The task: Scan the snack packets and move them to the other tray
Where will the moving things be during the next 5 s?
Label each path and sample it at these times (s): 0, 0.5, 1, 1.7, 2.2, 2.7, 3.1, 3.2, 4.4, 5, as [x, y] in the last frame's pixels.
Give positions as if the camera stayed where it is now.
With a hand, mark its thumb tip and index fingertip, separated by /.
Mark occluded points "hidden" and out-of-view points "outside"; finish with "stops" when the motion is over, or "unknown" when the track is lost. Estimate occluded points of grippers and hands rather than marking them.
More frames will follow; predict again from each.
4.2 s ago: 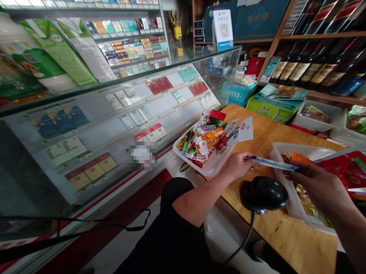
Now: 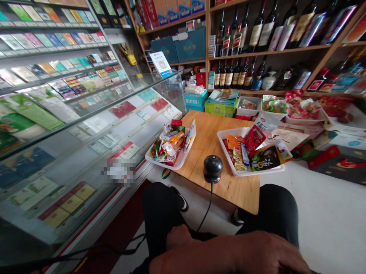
white plastic tray of assorted snacks: [170, 148] [170, 148] [170, 148] [166, 157] stops
red and white snack packet: hidden hidden hidden hidden [181, 148] [179, 141] [191, 142] [197, 145] [209, 136] [216, 139]

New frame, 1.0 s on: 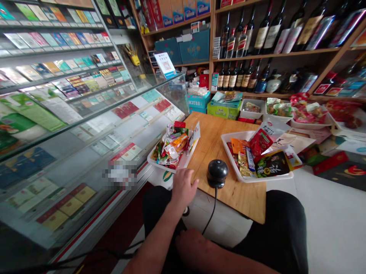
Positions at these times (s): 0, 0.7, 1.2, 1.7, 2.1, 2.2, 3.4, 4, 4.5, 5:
white plastic tray of assorted snacks: [173, 150] [169, 160] stops
red and white snack packet: hidden hidden [185, 151] [184, 144] [197, 147] [204, 150] [216, 140] [222, 143] [222, 145] [229, 141]
left hand: [197, 180]/[196, 172] [184, 182]/[183, 179] [186, 156]/[186, 155] [179, 156]/[177, 158] [185, 161]/[183, 162] [190, 163]/[188, 164] [208, 148]/[209, 145] [209, 143]/[211, 145] [209, 145]/[210, 147] [217, 141]/[217, 144]
right hand: [178, 259]/[177, 251] [193, 237]/[191, 234] [192, 236]/[190, 233] [196, 200]/[193, 202] [209, 162]/[207, 159] [213, 158]/[208, 158] [225, 148]/[222, 148] [227, 149]/[224, 150] [226, 152]/[223, 153] [235, 148]/[231, 150]

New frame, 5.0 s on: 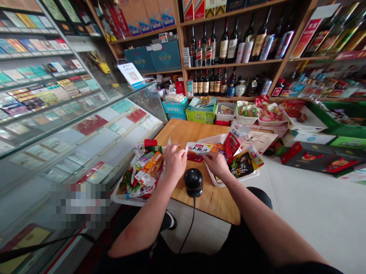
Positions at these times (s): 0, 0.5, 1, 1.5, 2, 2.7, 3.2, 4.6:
red and white snack packet: [197, 151] [225, 158] [274, 153] [249, 163] stops
white snack pouch with black lettering: [169, 144] [169, 144] [169, 144] [169, 144] [169, 144] [159, 148] [152, 151] [169, 140]
left hand: [186, 153]/[187, 154] [214, 152]/[216, 154] [264, 140]/[273, 139] [253, 151]/[257, 149] [219, 185]/[224, 182] unknown
right hand: [205, 157]/[202, 158] [231, 166]/[230, 170] [274, 162]/[269, 164] [262, 165]/[259, 164] [257, 163]/[260, 158] [194, 183]/[190, 179] [190, 178]/[187, 177] [194, 157]/[193, 155]

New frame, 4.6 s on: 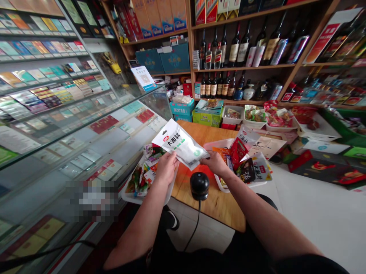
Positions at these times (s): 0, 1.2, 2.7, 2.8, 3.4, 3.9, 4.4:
white snack pouch with black lettering: [180, 145] [190, 153] [215, 136] stops
yellow snack packet: hidden hidden hidden hidden [179, 153] [165, 158] [167, 174]
left hand: [176, 151]/[178, 151] [188, 158]/[189, 159] [211, 133]/[210, 137] [210, 133]/[209, 134] [186, 154]/[181, 147] [162, 161]/[164, 164] [157, 168]/[161, 165]
right hand: [202, 161]/[201, 160] [210, 164]/[208, 164] [226, 132]/[226, 132] [225, 133]/[225, 132] [214, 145]/[213, 145] [188, 166]/[186, 166] [179, 174]/[178, 170]

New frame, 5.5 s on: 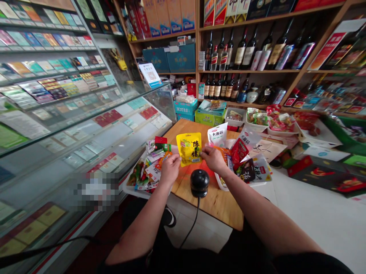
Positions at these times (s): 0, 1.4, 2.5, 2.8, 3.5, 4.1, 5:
yellow snack packet: [189, 148] [196, 154] [218, 140] stops
right hand: [201, 153]/[202, 157] [207, 159]/[206, 162] [226, 135]/[225, 136] [222, 139]/[222, 138] [220, 144]/[224, 137] [174, 194]/[170, 190] [171, 173]/[170, 174]

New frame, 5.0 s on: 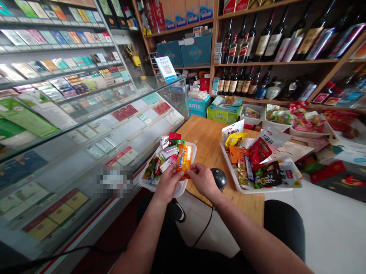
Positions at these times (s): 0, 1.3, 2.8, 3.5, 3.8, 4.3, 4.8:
orange snack packet: [184, 158] [210, 150] [214, 155] stops
left hand: [184, 171]/[184, 165] [208, 158]/[207, 159] [212, 160]/[212, 161] stops
right hand: [189, 171]/[188, 172] [219, 157]/[220, 161] [223, 161]/[223, 164] [222, 161]/[221, 163] [223, 162]/[223, 165] [223, 162]/[222, 164] [222, 162]/[220, 163]

